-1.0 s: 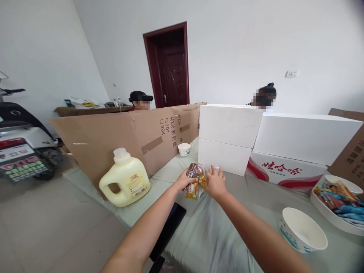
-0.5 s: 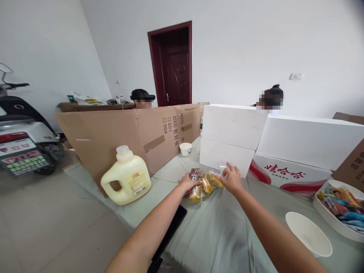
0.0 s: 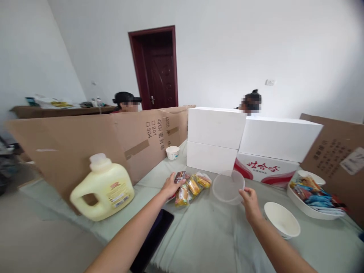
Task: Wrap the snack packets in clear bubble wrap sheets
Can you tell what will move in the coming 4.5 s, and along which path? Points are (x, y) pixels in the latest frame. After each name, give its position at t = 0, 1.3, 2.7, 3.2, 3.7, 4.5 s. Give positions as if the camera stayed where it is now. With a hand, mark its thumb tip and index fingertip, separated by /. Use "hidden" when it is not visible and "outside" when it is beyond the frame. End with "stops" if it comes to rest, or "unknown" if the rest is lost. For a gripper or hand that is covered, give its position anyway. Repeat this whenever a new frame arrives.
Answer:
yellow snack packet: (203, 180) (203, 180) (211, 177) (239, 242) (242, 248) (245, 237)
clear bubble wrap sheet: (203, 180) (203, 180) (211, 177) (239, 240) (242, 247) (244, 236)
left hand: (184, 180)/(175, 173) (231, 238)/(229, 227) (216, 180)/(215, 177) (244, 255)/(249, 249) (249, 267)/(243, 247) (213, 227)/(210, 229)

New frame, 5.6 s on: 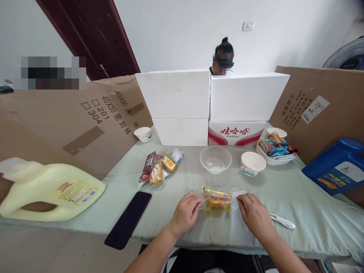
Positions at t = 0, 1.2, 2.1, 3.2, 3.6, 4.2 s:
yellow snack packet: (218, 199) (218, 198) (200, 167) (214, 163) stops
clear bubble wrap sheet: (218, 199) (223, 196) (215, 205) (215, 216) (216, 214) (219, 221)
left hand: (198, 202)/(204, 202) (213, 209)/(224, 208) (206, 177)/(203, 165) (206, 217)/(210, 191) (203, 236)/(206, 208) (190, 232)/(196, 221)
right hand: (239, 200)/(238, 201) (226, 198)/(222, 193) (235, 224)/(230, 200) (219, 204)/(220, 187) (226, 206)/(224, 198) outside/(237, 236)

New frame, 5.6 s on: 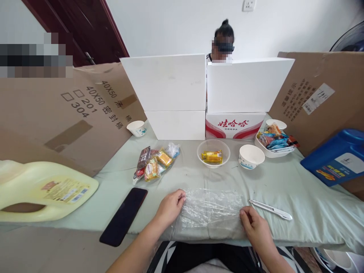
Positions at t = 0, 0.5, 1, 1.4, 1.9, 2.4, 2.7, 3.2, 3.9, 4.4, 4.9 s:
clear bubble wrap sheet: (210, 212) (209, 210) (217, 209) (218, 214) (203, 214) (217, 215) (213, 216) (212, 208) (212, 204) (213, 208) (219, 217)
left hand: (182, 199)/(185, 200) (185, 194)/(185, 200) (199, 203)/(202, 194) (209, 218)/(211, 196) (175, 196)/(177, 188) (202, 218)/(203, 202) (192, 241)/(194, 226) (182, 202)/(183, 205) (198, 206)/(202, 195) (197, 216)/(196, 199) (220, 250)/(227, 236)
right hand: (242, 214)/(241, 217) (236, 206)/(233, 200) (238, 207)/(232, 199) (239, 207)/(234, 200) (210, 224)/(210, 199) (236, 235)/(237, 208) (245, 238)/(238, 233) (246, 213)/(241, 211) (225, 210)/(224, 197) (242, 237)/(236, 215) unknown

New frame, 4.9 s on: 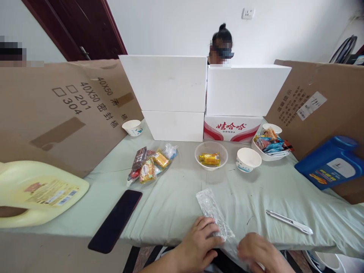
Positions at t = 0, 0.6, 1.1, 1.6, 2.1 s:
clear bubble wrap sheet: (216, 220) (206, 210) (207, 211) (211, 211) (207, 204)
left hand: (217, 254)/(224, 240) (213, 248)/(219, 234) (207, 215)/(207, 214) (206, 217)/(209, 214) (202, 216)/(210, 214)

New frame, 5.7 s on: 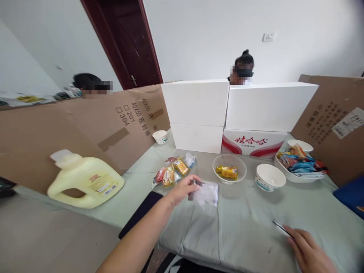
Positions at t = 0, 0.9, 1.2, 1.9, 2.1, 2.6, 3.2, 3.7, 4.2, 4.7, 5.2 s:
dark brown snack packet: (204, 193) (226, 214) (219, 210) (223, 209) (222, 210) (223, 211) (233, 216) (227, 221) (232, 169) (230, 173) (228, 177)
clear bubble wrap sheet: (205, 193) (227, 213) (218, 207) (225, 209) (220, 210) (222, 221) (224, 225) (224, 228) (216, 226) (218, 226) (225, 228)
white utility knife: (289, 234) (280, 233) (285, 239) stops
left hand: (199, 187)/(199, 181) (218, 210)/(222, 210) (208, 201)/(210, 193) (195, 207)/(199, 209) (192, 219)/(199, 220) (208, 243)/(215, 244) (227, 218)/(233, 215) (225, 233)/(224, 217) (225, 175)/(228, 168) (237, 178)/(237, 177) (208, 211)/(212, 203)
right hand: (287, 239)/(282, 228) (272, 229)/(271, 225) (227, 219)/(229, 200) (265, 220)/(264, 215) (241, 222)/(244, 200) (244, 253)/(244, 257) (239, 212)/(230, 202) (241, 215)/(232, 203) (239, 213)/(231, 205) (238, 214)/(231, 204) (246, 217)/(241, 206)

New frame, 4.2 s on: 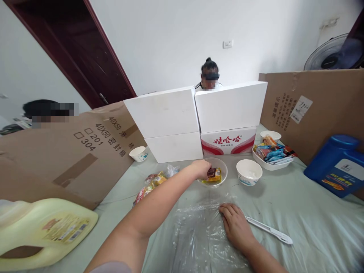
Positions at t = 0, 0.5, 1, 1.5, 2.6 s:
dark brown snack packet: (212, 172) (211, 177) (210, 181) stops
clear bubble wrap sheet: (202, 239) (204, 237) (210, 239) (209, 241) (197, 223)
left hand: (206, 181)/(209, 172) (217, 181)/(218, 180) (193, 225)/(197, 214) outside (208, 235)/(211, 231)
right hand: (226, 216)/(218, 210) (225, 217)/(218, 208) (230, 219)/(226, 209) outside (223, 208)/(224, 204)

